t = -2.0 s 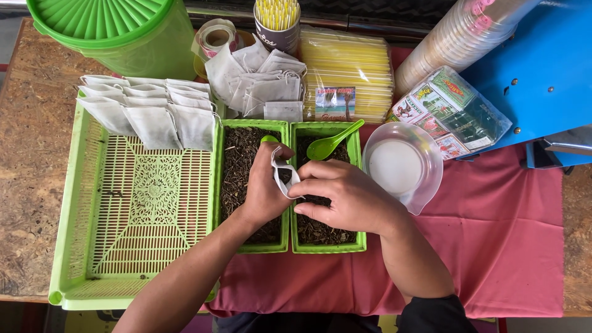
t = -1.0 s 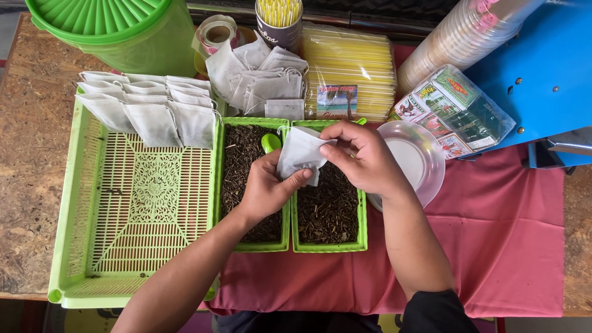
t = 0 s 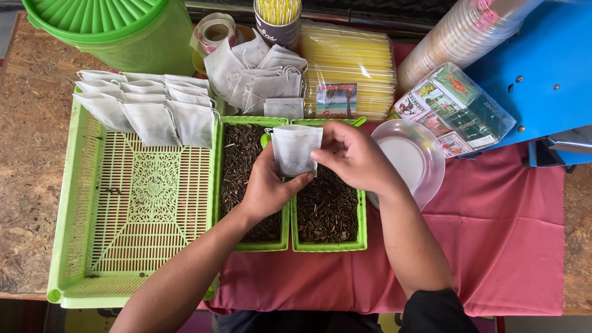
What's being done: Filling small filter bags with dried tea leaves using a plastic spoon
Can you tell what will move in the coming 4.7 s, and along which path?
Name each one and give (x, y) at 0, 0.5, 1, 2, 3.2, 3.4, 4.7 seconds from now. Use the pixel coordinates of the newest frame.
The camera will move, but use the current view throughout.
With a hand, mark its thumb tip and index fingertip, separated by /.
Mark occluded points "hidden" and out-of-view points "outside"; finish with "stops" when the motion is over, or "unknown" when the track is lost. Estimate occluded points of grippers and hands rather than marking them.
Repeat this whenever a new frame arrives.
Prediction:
white filter bag: (296, 151) (295, 140) (292, 147) (294, 154) (287, 165) (287, 160) (282, 152)
green plastic spoon: (356, 123) (356, 123) (356, 123) (333, 139) (333, 139) (330, 144) (341, 146)
left hand: (317, 175)/(298, 149) (313, 177)/(275, 129) (299, 168)/(276, 131) (302, 171)/(279, 133) (304, 169)/(288, 155) (303, 168)/(289, 156) (296, 168)/(279, 143)
right hand: (309, 153)/(311, 140) (308, 151)/(308, 149) (322, 146)/(324, 140) (352, 132)/(357, 113) (340, 126)/(336, 124) (334, 133)/(332, 134) (355, 123)/(351, 131)

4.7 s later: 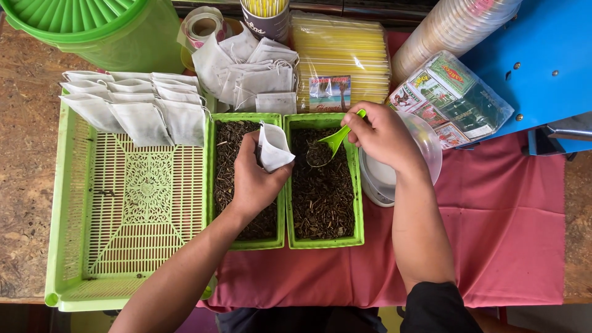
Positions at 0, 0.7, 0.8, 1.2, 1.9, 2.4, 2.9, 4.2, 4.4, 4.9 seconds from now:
white filter bag: (274, 149) (279, 148) (279, 149) (281, 151) (282, 151) (284, 154) (288, 160) (292, 157) stops
green plastic spoon: (333, 142) (338, 137) (338, 136) (341, 136) (342, 134) (346, 135) (329, 139) stops
left hand: (289, 165)/(270, 140) (292, 163)/(280, 150) (294, 163)/(283, 151) (291, 164)/(282, 154) (293, 164)/(283, 154) (291, 167)/(280, 150) (291, 172)/(285, 149) (297, 170)/(284, 154) stops
right hand: (348, 117)/(344, 125) (356, 111)/(352, 119) (357, 111)/(354, 119) (361, 109)/(356, 117) (363, 107)/(358, 115) (369, 104)/(364, 113) (355, 116)/(346, 124) stops

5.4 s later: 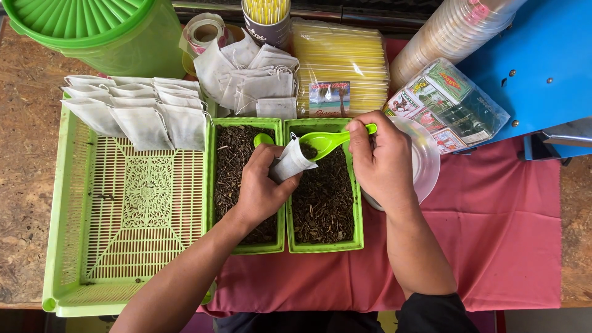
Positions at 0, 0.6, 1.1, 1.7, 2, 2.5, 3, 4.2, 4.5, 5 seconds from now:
white filter bag: (292, 161) (292, 160) (292, 160) (288, 159) (290, 165) (295, 160) (295, 155) (388, 172) (389, 176) (390, 177)
green plastic spoon: (331, 141) (337, 135) (338, 135) (346, 141) stops
left hand: (297, 172)/(284, 158) (296, 172)/(283, 158) (296, 171)/(284, 156) (303, 178)/(284, 148) (309, 184)/(302, 170) (313, 182)/(301, 163) (301, 171)/(296, 171) (381, 192)/(380, 178) (376, 195)/(376, 182) (375, 195)/(375, 182)
right hand: (357, 122)/(350, 130) (372, 111)/(362, 119) (350, 122)/(351, 118) (308, 163)/(299, 161) (305, 172)/(298, 172) (311, 155)/(311, 147) (305, 161)/(304, 154) (431, 194)/(453, 175) (397, 206)/(443, 167) (393, 207)/(441, 166)

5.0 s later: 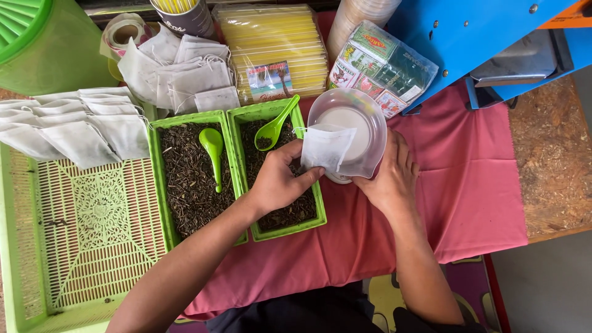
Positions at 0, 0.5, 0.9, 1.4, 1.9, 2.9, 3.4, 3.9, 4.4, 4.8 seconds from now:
white filter bag: (327, 147) (325, 142) (330, 133) (337, 111) (338, 103) (326, 94) stops
left hand: (322, 168)/(319, 155) (320, 161)/(317, 149) (329, 152)/(324, 140) (328, 131)/(320, 123) (325, 126)/(316, 112) (310, 116)/(301, 83) (284, 151)/(287, 160) (283, 168)/(285, 172) (278, 167)/(281, 167) (297, 142)/(302, 135)
right hand: (349, 178)/(386, 129) (383, 169)/(414, 117) (342, 133)/(343, 124) (351, 111)/(348, 105) (349, 98)/(347, 92) (356, 100)/(356, 70) (267, 167)/(262, 130) (271, 162)/(255, 149) (272, 157)/(254, 150) (290, 136)/(281, 119)

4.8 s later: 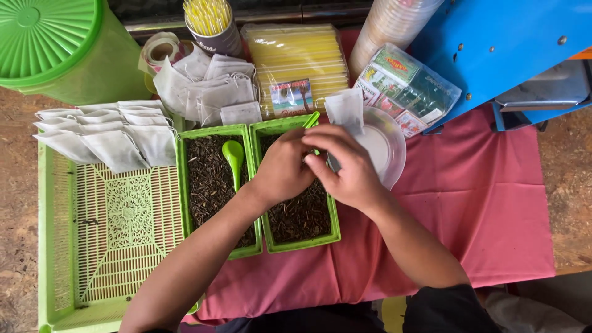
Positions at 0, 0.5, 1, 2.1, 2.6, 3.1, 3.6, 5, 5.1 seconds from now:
white filter bag: (345, 111) (347, 109) (354, 119) (237, 145) (241, 139) (240, 165) (231, 157) stops
left hand: (315, 159)/(320, 152) (334, 127)/(337, 116) (338, 143)/(350, 128) (253, 163)/(251, 166) (248, 159)/(250, 155) (237, 159)/(249, 163) (220, 151)/(262, 154) (254, 168)/(253, 160) (255, 166)/(253, 154)
right hand: (309, 155)/(302, 138) (347, 139)/(354, 114) (357, 128)/(368, 96) (245, 165)/(244, 136) (244, 154)/(243, 151) (244, 165)/(225, 145) (244, 151)/(240, 148) (248, 158)/(241, 141) (249, 151)/(244, 145)

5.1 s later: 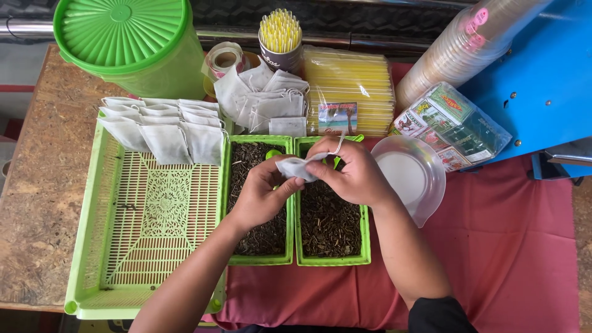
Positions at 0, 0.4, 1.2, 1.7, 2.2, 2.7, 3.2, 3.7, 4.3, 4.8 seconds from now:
white filter bag: (298, 168) (252, 153) (110, 157) (113, 146) (114, 142) (115, 142) (114, 142) (121, 145) stops
left hand: (305, 179)/(303, 167) (249, 170)/(248, 150) (147, 172)/(128, 171) (153, 168)/(130, 163) (160, 166)/(143, 158) (161, 172)/(144, 157) (157, 165)/(147, 166) (257, 156)/(259, 147) (288, 152)/(286, 135) (284, 150)/(283, 136)
right hand: (308, 165)/(304, 158) (260, 150)/(257, 145) (119, 153)/(119, 156) (125, 140)/(124, 140) (136, 150)/(137, 146) (138, 156)/(129, 146) (149, 158)/(142, 146) (264, 142)/(257, 132) (297, 128)/(302, 113) (307, 124)/(303, 124)

